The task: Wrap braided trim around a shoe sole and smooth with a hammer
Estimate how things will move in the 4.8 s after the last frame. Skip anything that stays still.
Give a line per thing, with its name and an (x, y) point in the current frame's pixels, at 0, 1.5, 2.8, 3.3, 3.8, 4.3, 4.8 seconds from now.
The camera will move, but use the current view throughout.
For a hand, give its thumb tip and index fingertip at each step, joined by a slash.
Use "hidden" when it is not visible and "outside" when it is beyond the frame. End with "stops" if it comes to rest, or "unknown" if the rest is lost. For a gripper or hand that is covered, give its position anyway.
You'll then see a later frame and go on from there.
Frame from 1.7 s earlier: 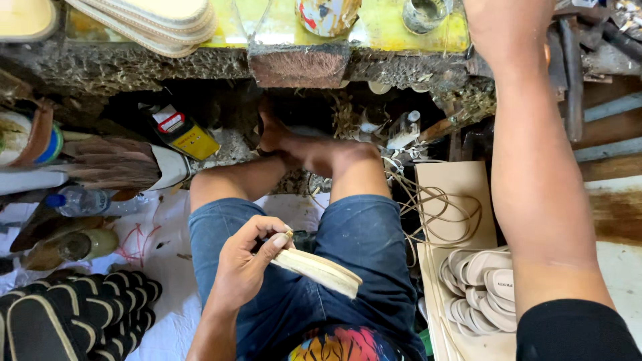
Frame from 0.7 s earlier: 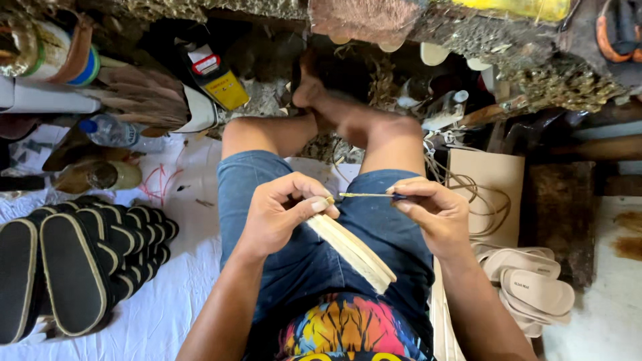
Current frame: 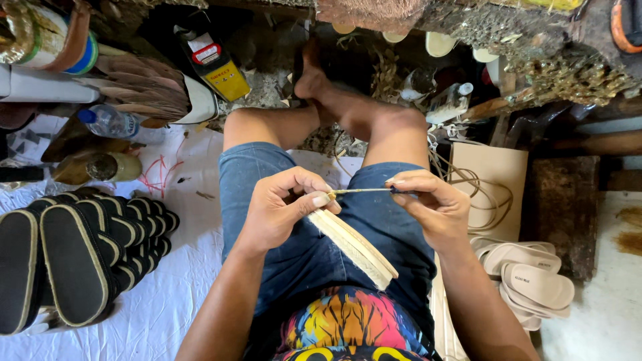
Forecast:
cream shoe sole with braided trim: (349, 245) (351, 244) (348, 245) (358, 210) (349, 208) (347, 195) (341, 194)
thin blue-handled glue applicator: (369, 190) (370, 194) (430, 175) outside hidden hidden hidden
left hand: (328, 197)/(329, 191) (327, 197)/(330, 191) (325, 198)/(328, 192) (351, 193)/(354, 191) (352, 198)/(356, 188) (351, 187)/(353, 180) (353, 184)/(353, 182)
right hand: (394, 197)/(398, 183) (392, 201)/(396, 189) (440, 185)/(438, 175) (623, 6)/outside outside (376, 198)/(378, 180) (373, 197)/(376, 179)

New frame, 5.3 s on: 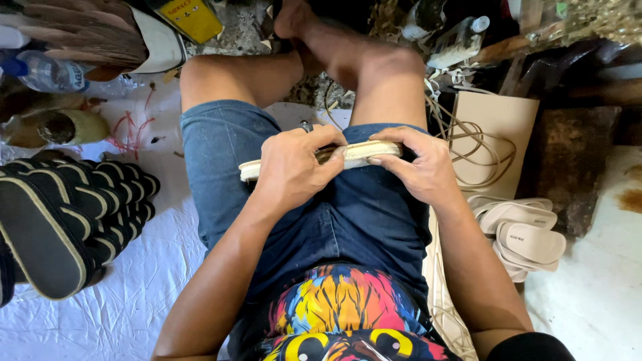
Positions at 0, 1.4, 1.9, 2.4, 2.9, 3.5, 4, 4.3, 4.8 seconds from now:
left hand: (346, 149)/(344, 147) (322, 163)/(329, 138) (323, 158)/(329, 138) (322, 161)/(329, 138) (336, 157)/(347, 136) (333, 156)/(348, 139) (332, 157)/(349, 139) (331, 157)/(350, 139) (322, 165)/(329, 139)
right hand: (369, 157)/(372, 137) (370, 159)/(373, 107) (349, 151)/(346, 133) (351, 153)/(348, 126) (361, 155)/(361, 131) (363, 150)/(359, 133) (362, 138)/(359, 134) (362, 138)/(359, 135) (358, 167)/(352, 133)

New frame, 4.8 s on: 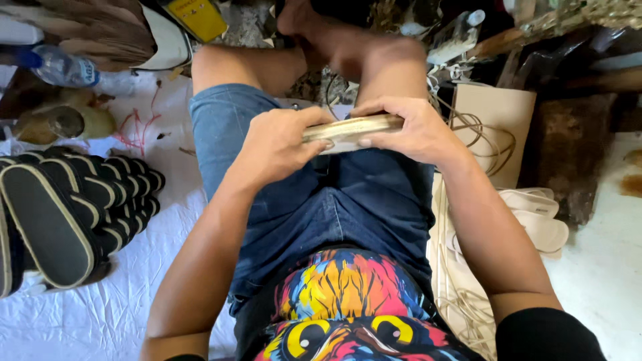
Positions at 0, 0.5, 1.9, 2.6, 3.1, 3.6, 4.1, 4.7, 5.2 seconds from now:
cream shoe sole with braided trim: (336, 133) (336, 152) (331, 173) (347, 153) (347, 155) (346, 160) (349, 129) (359, 106) (270, 77)
cobbler's hammer: hidden hidden hidden (609, 110) (362, 159) (447, 129) (432, 163) (412, 184) (497, 156)
left hand: (325, 144)/(332, 119) (326, 155)/(340, 129) (323, 164)/(325, 143) (328, 156)/(336, 115) (336, 165)/(336, 145) (337, 169)/(336, 144) (345, 147)/(335, 135) (350, 121)/(337, 115) (354, 185)/(348, 179)
right hand: (360, 143)/(354, 111) (357, 151)/(350, 127) outside (516, 83)/(528, 86) (369, 160)/(359, 143) (430, 158)/(448, 140) (406, 188)/(417, 177) (398, 205)/(411, 203) (463, 178)/(467, 161)

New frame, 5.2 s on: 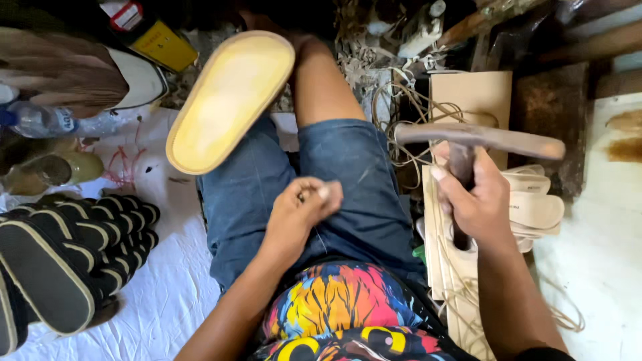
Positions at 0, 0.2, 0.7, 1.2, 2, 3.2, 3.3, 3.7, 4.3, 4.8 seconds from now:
cream shoe sole with braided trim: (231, 101) (266, 94) (285, 126) (296, 160) (318, 170) (316, 165) (326, 157) (355, 130) (354, 133) (351, 135)
cobbler's hammer: (463, 145) (423, 125) (381, 120) (442, 141) (396, 188) (417, 182) (437, 184) (421, 131) (400, 182) (418, 77)
left hand: (330, 193)/(325, 188) (262, 142)/(229, 101) (302, 92)/(271, 37) (259, 161)/(264, 122) (309, 174)/(299, 144) (311, 171)/(298, 146) (319, 161)/(305, 139) (348, 134)/(332, 128) stops
right hand: (434, 171)/(436, 154) (402, 155)/(403, 137) (365, 146)/(367, 129) (421, 153)/(416, 160) (363, 186)/(378, 174) (388, 184)/(393, 158) (404, 181)/(412, 157) (406, 145)/(414, 128) (375, 184)/(376, 180) (404, 91)/(420, 89)

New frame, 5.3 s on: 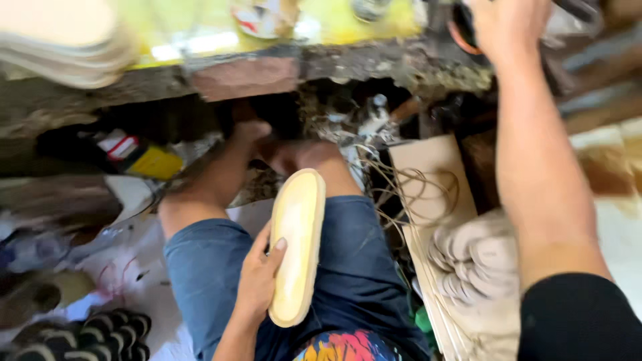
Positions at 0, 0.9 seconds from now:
cream shoe sole with braided trim: (296, 247) (123, 61)
left hand: (284, 241)/(279, 220) (196, 236)/(155, 217)

